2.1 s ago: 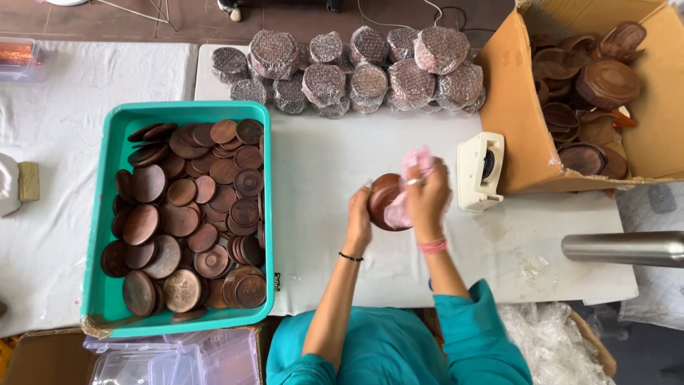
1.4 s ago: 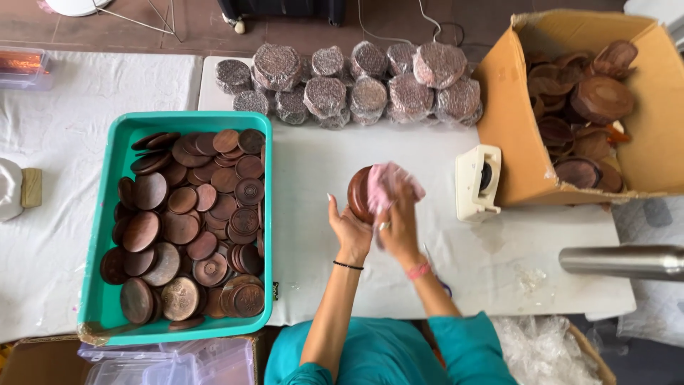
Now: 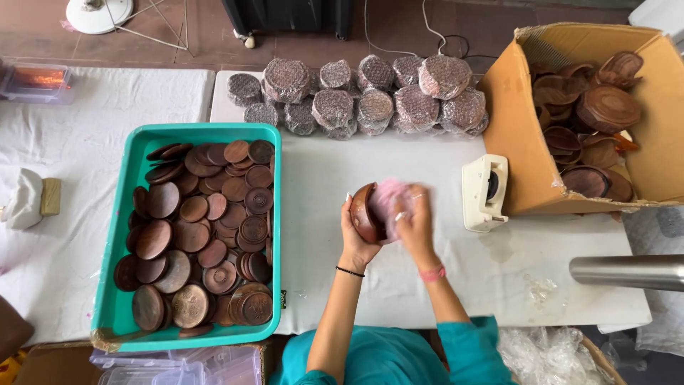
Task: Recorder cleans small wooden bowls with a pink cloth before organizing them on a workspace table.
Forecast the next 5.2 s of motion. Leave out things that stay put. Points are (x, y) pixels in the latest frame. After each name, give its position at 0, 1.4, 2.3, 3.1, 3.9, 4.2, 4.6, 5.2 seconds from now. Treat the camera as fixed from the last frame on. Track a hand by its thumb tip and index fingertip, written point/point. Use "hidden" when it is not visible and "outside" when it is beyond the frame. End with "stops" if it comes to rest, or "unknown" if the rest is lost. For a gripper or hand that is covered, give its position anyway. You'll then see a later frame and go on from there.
pink cloth: (391, 203) (415, 236) (440, 272) (394, 202) (394, 215) (379, 221) (371, 220) (382, 265)
pale carved wooden coaster: (189, 306) (189, 306) (174, 310) (375, 204) (365, 218) (365, 212) (366, 204) (390, 217)
right hand: (396, 200)/(400, 189) (409, 238)/(411, 235) (439, 266)/(445, 257) (377, 215)/(376, 192) (376, 225)/(372, 203) (361, 239)/(351, 219) (364, 245)/(356, 225) (393, 242)/(384, 245)

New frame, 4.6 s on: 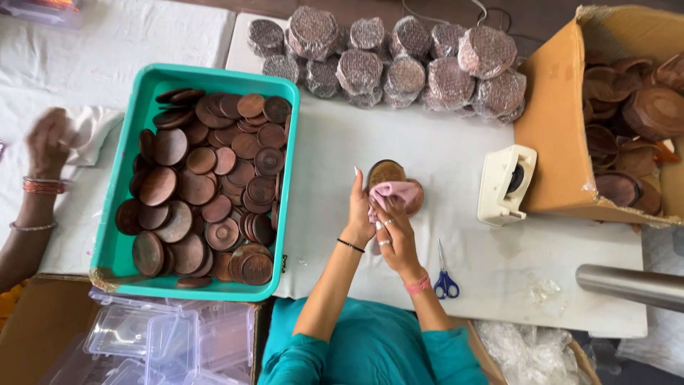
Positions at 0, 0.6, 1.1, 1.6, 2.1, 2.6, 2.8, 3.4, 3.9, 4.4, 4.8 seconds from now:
pink cloth: (393, 197) (394, 242) (395, 244) (391, 261) (392, 260) (389, 261) (391, 264) (395, 206) (406, 209) (375, 227) (382, 216)
pale carved wooden coaster: (386, 179) (407, 195) (401, 202) (397, 196) stops
dark brown wooden coaster: (187, 253) (187, 253) (187, 253) (187, 253) (187, 253) (187, 244) (190, 246) (375, 201) (386, 206) (362, 218) (365, 214)
left hand: (357, 171)/(394, 177) (386, 190)/(393, 191) (360, 184)/(374, 182) (292, 209)/(291, 191) (204, 251)/(163, 250) (206, 235)/(172, 244) (203, 233)/(186, 238) (367, 206)/(379, 207) (367, 203)/(382, 205) (351, 197)/(383, 197) (355, 198)/(382, 190)
right hand: (382, 220)/(377, 199) (408, 221)/(398, 223) (414, 216)/(403, 219) (404, 237)/(393, 241) (405, 237)/(393, 235) (405, 240)/(394, 241) (409, 243)/(398, 241) (383, 209)/(393, 182) (400, 211)/(412, 190) (385, 226)/(377, 208) (376, 224)/(373, 213)

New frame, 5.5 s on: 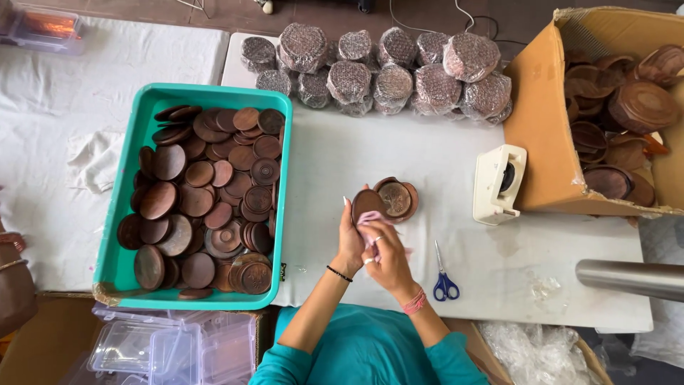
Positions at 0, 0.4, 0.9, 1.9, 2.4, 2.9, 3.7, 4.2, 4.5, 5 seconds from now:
pink cloth: (373, 224) (367, 214) (387, 214) (399, 199) (394, 264) (403, 243) (398, 231) (413, 221) (415, 211) (411, 206)
dark brown wooden coaster: (368, 207) (372, 205) (371, 204) (379, 222) (383, 230) (393, 192) stops
left hand: (345, 200)/(371, 187) (345, 199)/(374, 187) (353, 199)/(381, 195) (371, 192)/(394, 193) (361, 217)/(372, 220) (326, 252)/(336, 248) (321, 254)/(324, 248) (327, 262)/(325, 253) (323, 267)/(320, 256) (323, 267)/(316, 255)
right hand: (375, 240)/(368, 223) (371, 229)/(363, 205) (380, 230)/(379, 204) (389, 217)/(390, 191) (399, 238)/(390, 239) (404, 217)/(394, 224) (389, 235)/(396, 201) (398, 199)/(412, 169) (412, 188)/(413, 178) (415, 195)/(414, 182)

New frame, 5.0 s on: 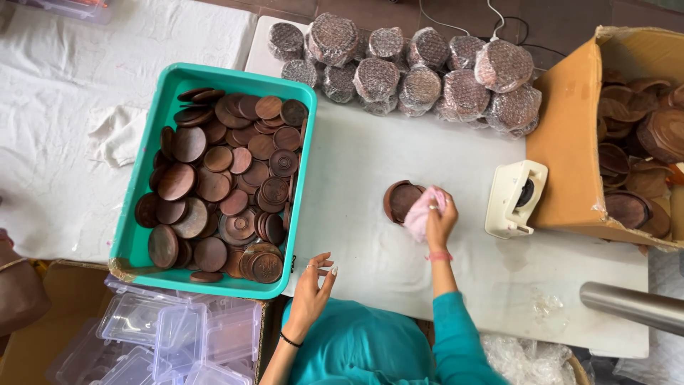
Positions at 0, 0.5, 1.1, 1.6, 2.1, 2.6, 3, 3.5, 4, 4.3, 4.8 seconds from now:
pink cloth: (423, 213) (412, 245) (415, 254) (382, 204) (421, 209) (430, 216) (409, 202) (422, 210) (406, 210) (388, 239) (407, 233)
grey-brown wooden coaster: (191, 217) (191, 217) (178, 210) (284, 201) (401, 192) (400, 208) (395, 206) (408, 220) (396, 233) (389, 215) (392, 214)
left hand: (334, 269)/(327, 255) (286, 248)/(276, 234) (197, 220)/(177, 211) (372, 207)/(378, 190) (387, 208)/(397, 201) (381, 208)/(389, 203) (381, 209)/(390, 203) (391, 219)/(398, 216) (385, 218)/(412, 212) (382, 217)/(394, 212) (369, 207)/(401, 217)
right hand: (429, 202)/(428, 189) (410, 236)/(416, 223) (422, 259)/(438, 246) (381, 218)/(382, 197) (412, 207)/(415, 184) (437, 204)/(449, 199) (408, 221)/(401, 197) (432, 214)/(429, 191) (411, 223)/(416, 201) (387, 245)/(385, 220) (382, 244)/(378, 223)

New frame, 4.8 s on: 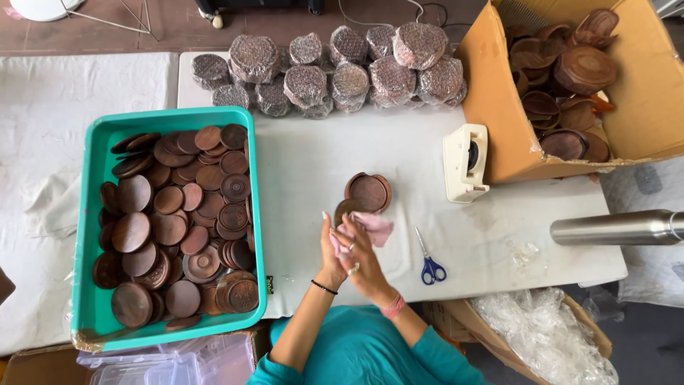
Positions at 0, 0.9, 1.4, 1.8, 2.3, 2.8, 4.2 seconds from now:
pink cloth: (367, 230) (377, 220) (372, 236) (367, 224) (363, 223) (361, 221) (387, 230)
grey-brown wooden coaster: (348, 215) (370, 245) (358, 238) (363, 235) (369, 232) (375, 229) (361, 228)
left hand: (328, 214)/(360, 216) (358, 225)/(371, 228) (341, 219)/(347, 221) (342, 218)/(371, 212) (340, 216)/(369, 209) (327, 217)/(364, 211) (344, 223)/(351, 235)
right hand: (346, 247)/(337, 228) (372, 218)/(372, 208) (371, 241)/(372, 223) (360, 239)/(352, 222) (362, 247)/(350, 232) (352, 249)/(340, 232) (384, 225)/(382, 214)

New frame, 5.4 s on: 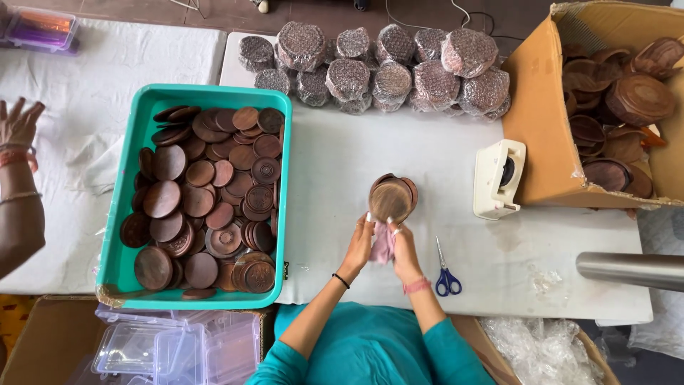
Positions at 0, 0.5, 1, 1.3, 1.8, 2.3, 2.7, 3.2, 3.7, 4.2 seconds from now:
pink cloth: (382, 244) (394, 256) (413, 263) (408, 261) (402, 266) (408, 214) (417, 202) (406, 219) (396, 209) (388, 270)
reddish-brown wooden coaster: (153, 267) (153, 267) (153, 267) (153, 267) (151, 270) (353, 193) (394, 195) (385, 214) (382, 226) (375, 226)
left hand: (368, 219)/(372, 217) (346, 216)/(353, 215) (234, 242)/(221, 234) (191, 253)/(145, 253) (185, 240)/(169, 242) (335, 203)/(341, 198) (375, 196)/(389, 192) (365, 204)/(377, 200) (354, 207)/(394, 203) (356, 210)/(383, 202)
right hand: (391, 220)/(382, 220) (401, 228)/(389, 236) (424, 237)/(411, 243) (421, 237)/(407, 241) (417, 243)/(401, 245) (420, 216)/(420, 202) (401, 214)/(405, 191) (401, 218)/(407, 200) (396, 216)/(396, 191) (398, 248)/(390, 249)

